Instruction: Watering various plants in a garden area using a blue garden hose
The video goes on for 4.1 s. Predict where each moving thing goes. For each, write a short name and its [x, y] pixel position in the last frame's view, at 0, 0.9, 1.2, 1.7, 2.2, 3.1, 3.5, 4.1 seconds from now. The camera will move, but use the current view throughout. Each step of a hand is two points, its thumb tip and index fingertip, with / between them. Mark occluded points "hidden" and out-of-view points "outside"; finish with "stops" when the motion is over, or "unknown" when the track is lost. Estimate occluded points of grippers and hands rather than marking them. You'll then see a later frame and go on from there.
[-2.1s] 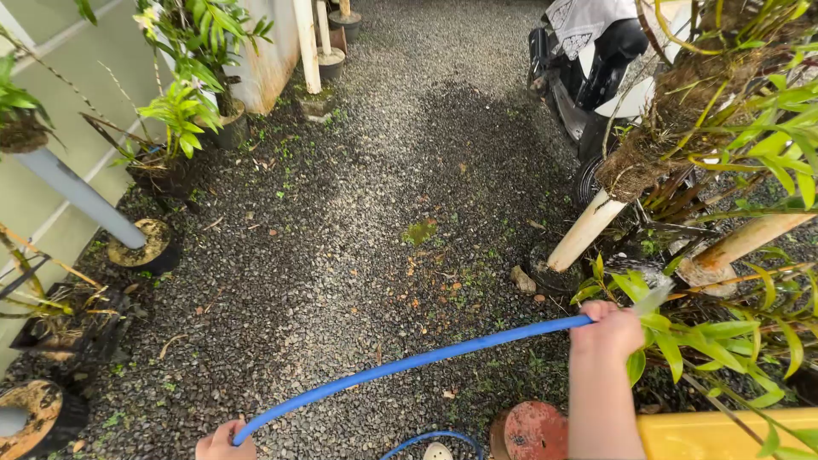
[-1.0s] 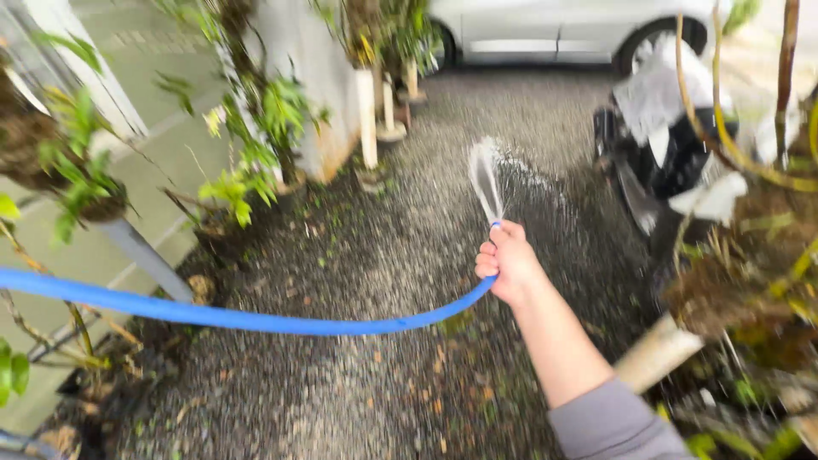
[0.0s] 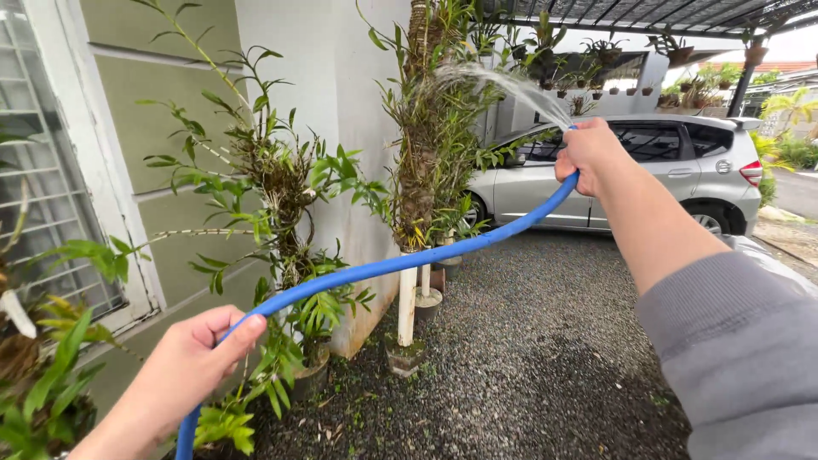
blue garden hose: [409, 261] [426, 155] [429, 152] [415, 154] [385, 150] [366, 150] [367, 150] [369, 161]
left hand: [260, 323]/[244, 356] [324, 190]/[324, 214] [336, 181]/[334, 207] [322, 181]/[323, 205] [296, 180]/[297, 203] [279, 181]/[279, 201] [281, 181]/[281, 201] [281, 188]/[285, 206]
right hand: [574, 140]/[574, 131] [543, 88]/[545, 78] [546, 84]/[542, 82] [527, 95]/[522, 84] [501, 84]/[498, 86] [482, 75]/[477, 72] [489, 63]/[481, 79] [481, 102]/[475, 102]

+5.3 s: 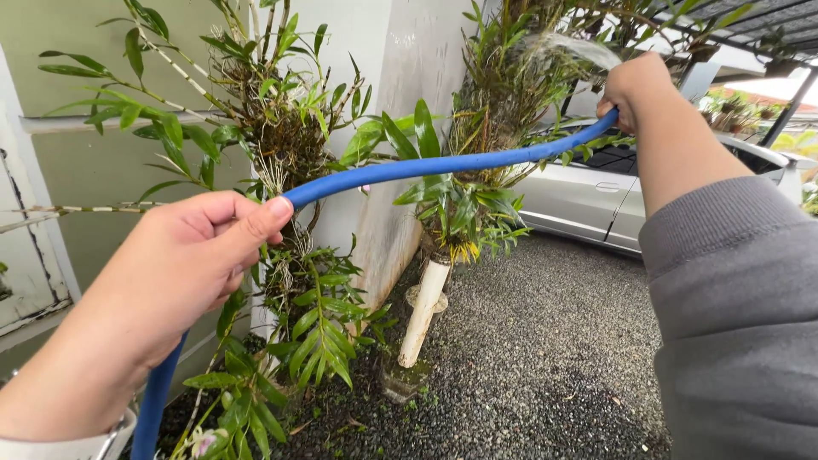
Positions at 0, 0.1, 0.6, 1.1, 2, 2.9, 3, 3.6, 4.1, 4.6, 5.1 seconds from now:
blue garden hose: [441, 165] [441, 172] [445, 276] [458, 293] [425, 350] [343, 339] [338, 334] [337, 346] [398, 335] [423, 344] [473, 335]
left hand: [285, 205]/[282, 246] [285, 221]/[287, 261] [328, 373]/[329, 375] [363, 441]/[350, 430] outside [209, 442]/[208, 426] [200, 437]/[201, 425] [212, 443]/[215, 424] [274, 432]/[277, 419] [307, 425]/[307, 418] [368, 407]/[360, 397]
right hand: [620, 84]/[625, 73] [633, 82]/[632, 85] [577, 192]/[570, 168] [580, 200]/[571, 176] [546, 266]/[547, 262] [490, 286]/[477, 275] [488, 281]/[474, 273] [491, 285]/[484, 278] [547, 257]/[550, 240] [562, 256]/[563, 247] [587, 262]/[587, 251]

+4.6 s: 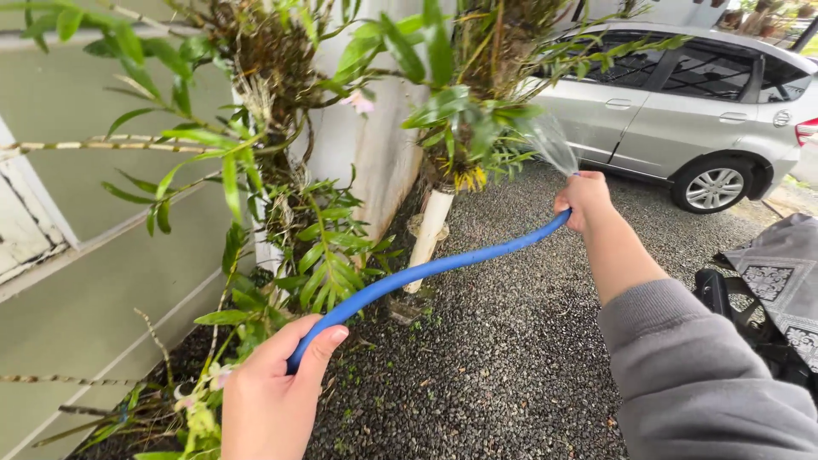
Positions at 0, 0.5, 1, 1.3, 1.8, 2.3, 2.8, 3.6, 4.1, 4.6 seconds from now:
blue garden hose: [435, 267] [483, 258] [551, 168] [601, 149] [600, 165] [598, 90] [588, 50] outside [668, 18] [686, 7]
left hand: [336, 333]/[334, 329] [392, 318]/[382, 310] [436, 226]/[420, 223] [491, 202]/[469, 206] [495, 207]/[472, 216] [465, 142]/[445, 157] [462, 113]/[437, 126] [624, 43]/[585, 69] [777, 105]/[724, 124] outside/[786, 109]
right hand: [572, 185]/[573, 176] [596, 191]/[596, 180] [720, 77]/[722, 66] [765, 58]/[764, 51] [752, 81]/[756, 71] outside outside outside outside outside

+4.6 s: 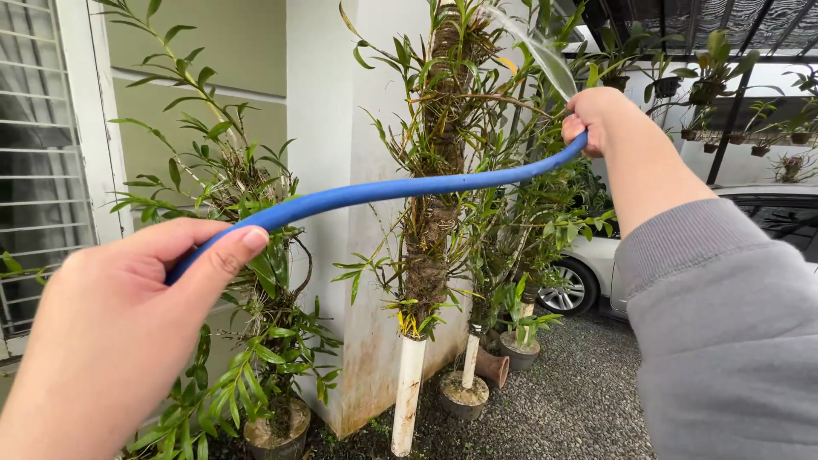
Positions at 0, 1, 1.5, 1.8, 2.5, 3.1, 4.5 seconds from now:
blue garden hose: [409, 187] [404, 142] [403, 179] [406, 182] [429, 227] [407, 237] [447, 324]
left hand: [252, 240]/[260, 261] [238, 165]/[237, 186] [238, 209]/[235, 230] [236, 216]/[235, 236] [294, 269]/[296, 288] [273, 272]/[266, 287] [346, 366]/[342, 372]
right hand: [571, 113]/[566, 115] [585, 103]/[573, 107] [560, 134]/[553, 141] [564, 134]/[559, 139] [576, 174]/[572, 176] [555, 192]/[547, 192] [573, 268]/[571, 264]

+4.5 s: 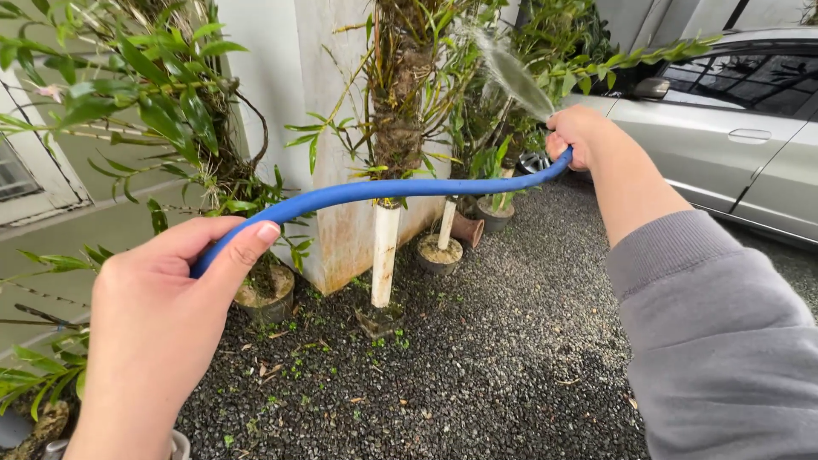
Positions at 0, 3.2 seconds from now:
blue garden hose: [403, 188] [492, 304]
left hand: [263, 232]/[265, 239] [457, 321]/[451, 315]
right hand: [554, 125]/[552, 121] [525, 252]/[533, 256]

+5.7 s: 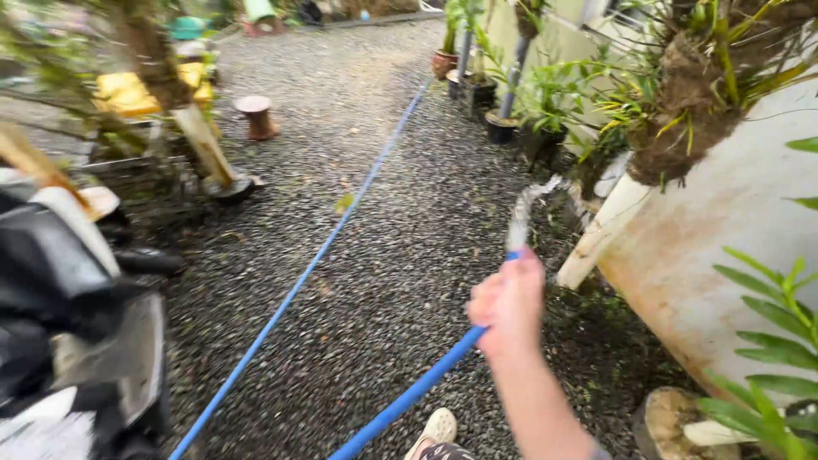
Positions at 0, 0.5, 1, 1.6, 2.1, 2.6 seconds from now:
blue garden hose: [409, 397] [408, 368] [453, 82] outside [715, 94] [723, 54]
right hand: [508, 259]/[512, 267] [562, 201]/[565, 189] outside outside outside outside

